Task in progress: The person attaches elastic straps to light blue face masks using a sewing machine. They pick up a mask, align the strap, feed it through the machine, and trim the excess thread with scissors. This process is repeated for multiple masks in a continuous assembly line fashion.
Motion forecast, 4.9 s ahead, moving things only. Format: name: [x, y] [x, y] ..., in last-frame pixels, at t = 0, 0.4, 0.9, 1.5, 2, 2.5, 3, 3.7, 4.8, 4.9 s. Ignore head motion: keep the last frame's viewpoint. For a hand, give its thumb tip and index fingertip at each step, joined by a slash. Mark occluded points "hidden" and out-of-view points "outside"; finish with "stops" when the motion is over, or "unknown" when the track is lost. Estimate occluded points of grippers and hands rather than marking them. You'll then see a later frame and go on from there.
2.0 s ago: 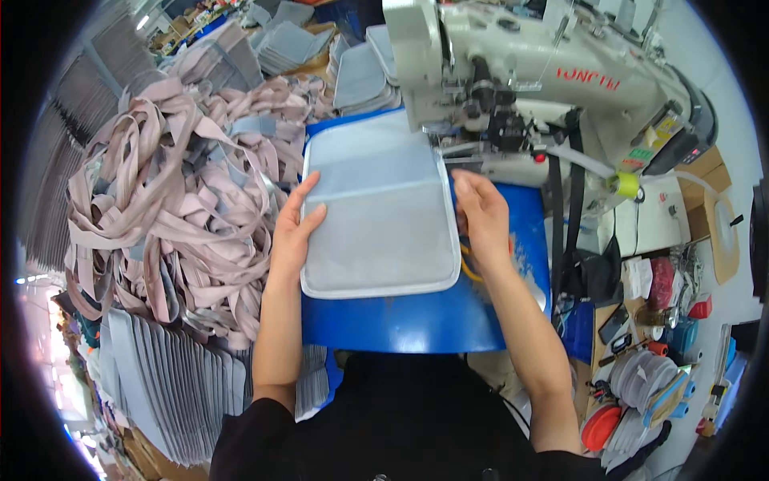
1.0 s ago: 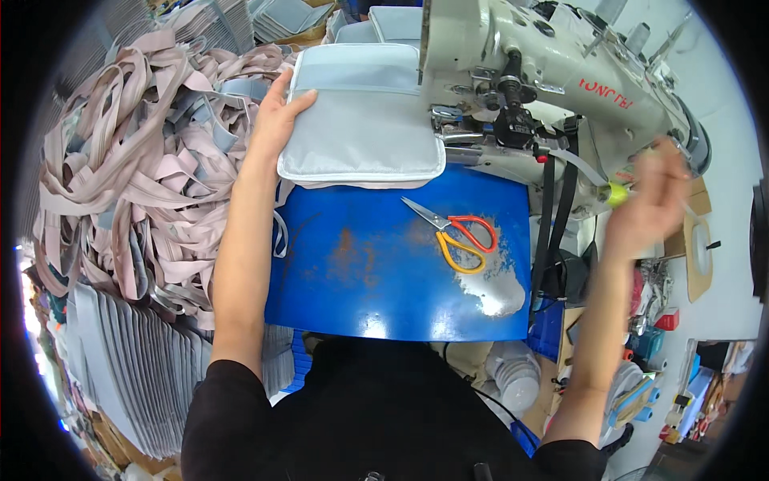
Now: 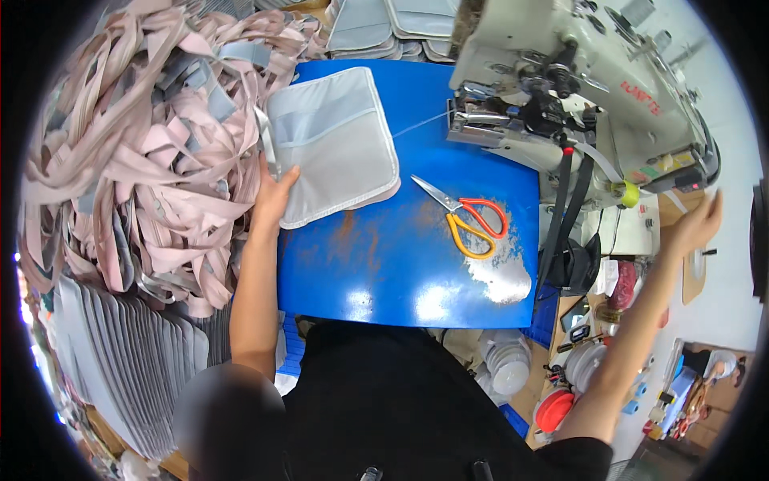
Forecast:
pink and grey fabric pouch: [333, 147] [341, 147] [341, 161] [376, 250] [362, 262] [275, 355] [275, 355] [349, 185] [435, 218] [448, 189]
red and yellow handled scissors: [463, 214] [471, 231] [464, 203] [520, 232] stops
light blue fabric panel: hidden hidden hidden hidden [84, 349] [302, 207] [383, 323] [366, 259] [396, 275] [391, 253]
left hand: [296, 168]/[269, 147] [301, 166]/[287, 147] [315, 169]/[302, 145] [353, 323]/[371, 301] [99, 358]/[84, 345] [394, 342]/[385, 305] [342, 267]/[338, 271] [315, 185]/[312, 187] [371, 189]/[358, 185] [391, 150]/[375, 145]
right hand: [712, 195]/[719, 188] [479, 263]/[484, 221] [455, 219]/[472, 190] [451, 215]/[446, 191] [440, 202]/[430, 200] [408, 235]/[389, 216] [376, 291]/[379, 284] [388, 198]/[392, 194] [466, 251]/[472, 247] [462, 240]/[462, 235]

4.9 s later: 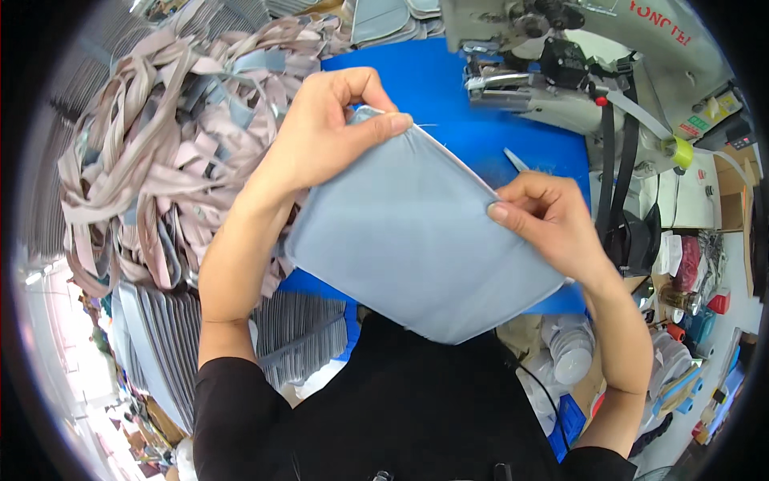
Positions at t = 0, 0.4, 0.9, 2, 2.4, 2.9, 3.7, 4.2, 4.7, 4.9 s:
pink and grey fabric pouch: [454, 159] hidden hidden hidden hidden [425, 121] [422, 121] [395, 122] [414, 156] [412, 145]
light blue fabric panel: [415, 234] [406, 170] [411, 150] [422, 104] [397, 61] [394, 56] [396, 70] [390, 60] [428, 72] [433, 76]
left hand: [401, 128]/[384, 126] [447, 57]/[448, 53] [476, 38]/[484, 27] [464, 161]/[472, 161] [460, 106]/[470, 102] [422, 99]/[425, 90] [401, 123]/[388, 109] [456, 183]/[461, 170] [405, 109]/[466, 86] [387, 72]/[448, 78]
right hand: [493, 216]/[495, 211] [475, 141]/[471, 149] [482, 108]/[473, 113] [477, 152]/[471, 153] [471, 105]/[468, 103] [470, 86]/[467, 95] [467, 86]/[467, 97] [463, 116]/[463, 104] stops

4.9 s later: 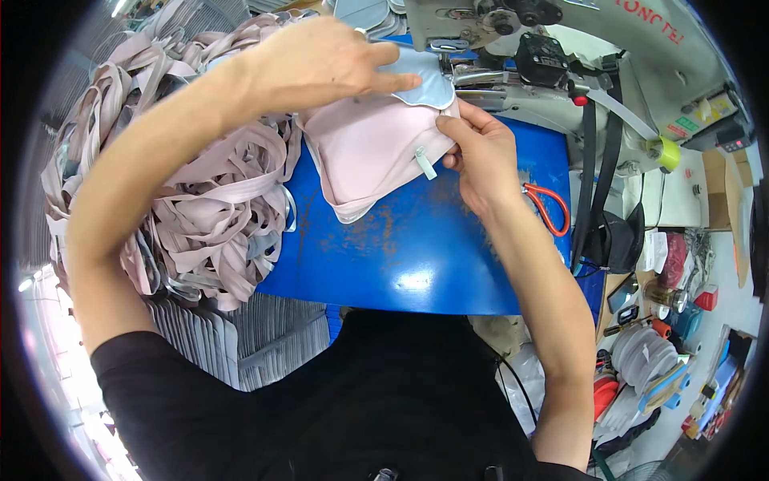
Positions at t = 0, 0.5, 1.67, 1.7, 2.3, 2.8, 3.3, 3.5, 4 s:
pink and grey fabric pouch: [375, 150] [397, 169] [460, 163] [461, 159] [405, 143] [362, 133] [358, 161] [355, 159] [398, 226]
light blue fabric panel: [402, 75] [323, 57] [385, 131] [384, 128] [369, 91] [347, 111] [404, 78] [411, 72] [347, 119]
left hand: [355, 72]/[418, 77] [385, 101]/[423, 81] [428, 190]/[453, 170] [429, 189]/[455, 168] [428, 151]/[453, 135] [420, 162]/[432, 153] [363, 87]/[420, 79] [377, 86]/[422, 75] [421, 131]/[432, 103]
right hand: [439, 118]/[435, 102] [443, 106]/[439, 98] [455, 180]/[449, 168] [455, 177]/[448, 166] [443, 92]/[440, 93] [436, 110]/[436, 102] [441, 117]/[437, 103] [441, 104]/[438, 98] [443, 104]/[440, 94]

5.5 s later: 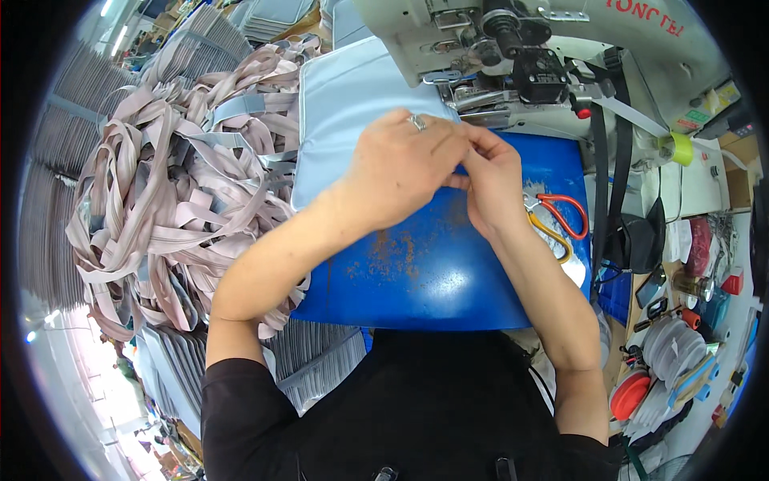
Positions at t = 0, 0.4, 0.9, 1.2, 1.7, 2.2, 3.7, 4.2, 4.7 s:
pink and grey fabric pouch: hidden [391, 175] [388, 172] [392, 172] [452, 245] [468, 184] [410, 146] [406, 162] [350, 187]
light blue fabric panel: [354, 114] [379, 111] [368, 94] [309, 84] [336, 173] [387, 171] [384, 105] [354, 96] [331, 89]
left hand: [445, 162]/[459, 141] [351, 157]/[407, 120] [369, 141]/[416, 124] [390, 133]/[414, 112] [456, 165]/[453, 146] [438, 228]/[463, 205] [396, 129]/[414, 95] [392, 146]/[437, 130] [404, 133]/[431, 116]
right hand: [454, 139]/[445, 127] [433, 128]/[445, 119] [453, 144]/[451, 128] [448, 126]/[449, 124] [453, 137]/[450, 125] [470, 207]/[462, 196] [449, 130]/[451, 124] [448, 149]/[449, 129] [439, 131]/[447, 122]

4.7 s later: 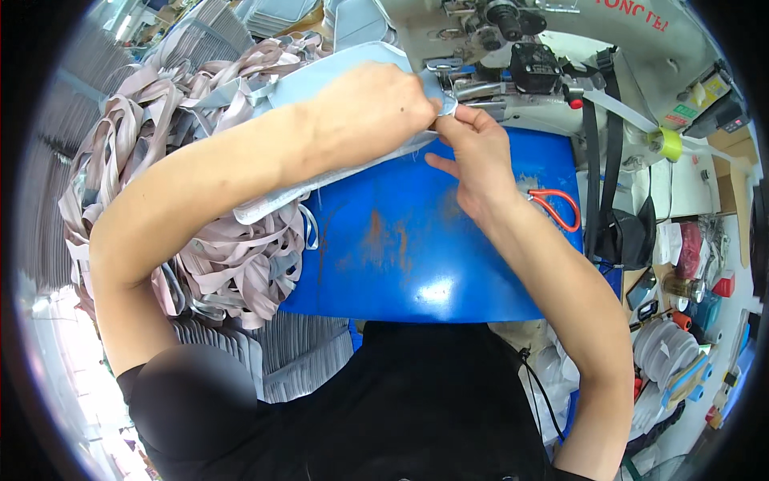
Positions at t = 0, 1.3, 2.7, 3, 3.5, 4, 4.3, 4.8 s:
pink and grey fabric pouch: [348, 171] [420, 221] [383, 176] [385, 174] [377, 138] [370, 107] [372, 112] [368, 150]
red and yellow handled scissors: [552, 207] [552, 207] [552, 207] [552, 207] [552, 207] [552, 207] [552, 207] [506, 215]
light blue fabric panel: [336, 75] [408, 191] [384, 172] [385, 171] [377, 134] [368, 101] [370, 108] [368, 148]
left hand: [405, 119]/[431, 105] [456, 141]/[450, 117] [312, 173]/[305, 145] [325, 208]/[308, 170] [315, 152]/[300, 121] [314, 112]/[305, 90] [331, 144]/[317, 112] [334, 191]/[327, 178]
right hand: [437, 121]/[445, 114] [465, 135]/[456, 133] [459, 180]/[464, 166] [472, 190]/[460, 162] [463, 138]/[447, 118] unknown

